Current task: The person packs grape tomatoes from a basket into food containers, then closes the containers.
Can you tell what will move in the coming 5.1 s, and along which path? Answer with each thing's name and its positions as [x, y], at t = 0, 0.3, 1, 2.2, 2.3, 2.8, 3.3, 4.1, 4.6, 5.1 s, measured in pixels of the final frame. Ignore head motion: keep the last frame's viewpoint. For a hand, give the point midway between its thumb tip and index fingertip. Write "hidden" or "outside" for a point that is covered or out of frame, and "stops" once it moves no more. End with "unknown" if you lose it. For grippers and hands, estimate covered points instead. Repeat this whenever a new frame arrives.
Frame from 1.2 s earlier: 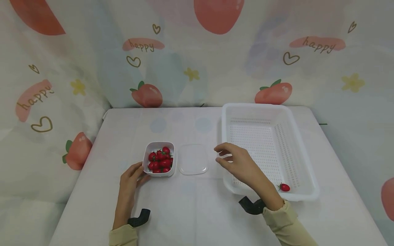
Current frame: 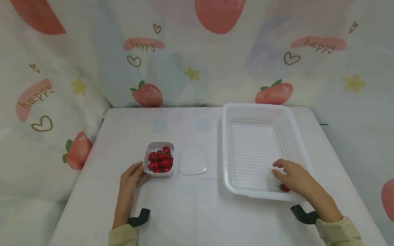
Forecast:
red grape tomato: [284, 188] [284, 188] [281, 189] [275, 178] [274, 176] [267, 162] [254, 157] [212, 150] [190, 150] [172, 152]
right hand: [279, 169] [278, 174] [278, 183] [278, 177] [276, 176] [271, 160] [258, 156] [218, 152] [196, 152] [177, 153]

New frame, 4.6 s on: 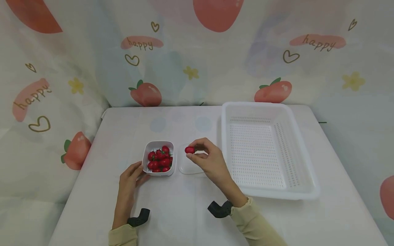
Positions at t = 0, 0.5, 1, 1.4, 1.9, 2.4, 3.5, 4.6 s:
red grape tomato: [190, 150] [171, 152] [158, 155] [152, 156] [150, 159] [151, 156] stops
left hand: [151, 163] [151, 163] [151, 163] [151, 163] [151, 163] [151, 163] [151, 160] [192, 161]
right hand: [195, 151] [177, 152] [163, 156] [160, 157] [155, 161] [160, 157] [200, 150] [214, 152]

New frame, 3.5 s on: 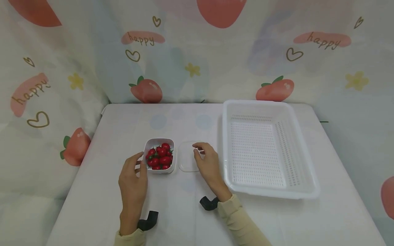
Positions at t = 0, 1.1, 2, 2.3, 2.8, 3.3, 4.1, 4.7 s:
translucent square lid: [190, 156] [195, 155] [198, 155] [198, 155] [194, 153] [182, 148] [169, 141] [165, 141]
left hand: [151, 157] [192, 159] [199, 161] [199, 158] [190, 153] [171, 148] [156, 141] [154, 142]
right hand: [201, 148] [214, 151] [217, 151] [217, 149] [215, 146] [204, 142] [192, 136] [190, 137]

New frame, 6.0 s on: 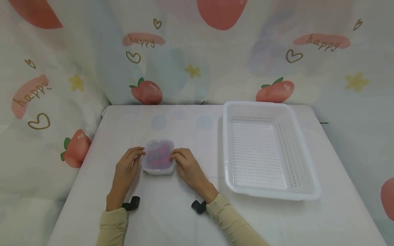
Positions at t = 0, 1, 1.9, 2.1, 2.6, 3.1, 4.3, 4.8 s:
left hand: [150, 155] [161, 139] [163, 138] [164, 136] [157, 140] [156, 144] [151, 161] [153, 161]
right hand: [181, 158] [177, 138] [176, 139] [176, 139] [179, 141] [180, 143] [182, 156] [182, 158]

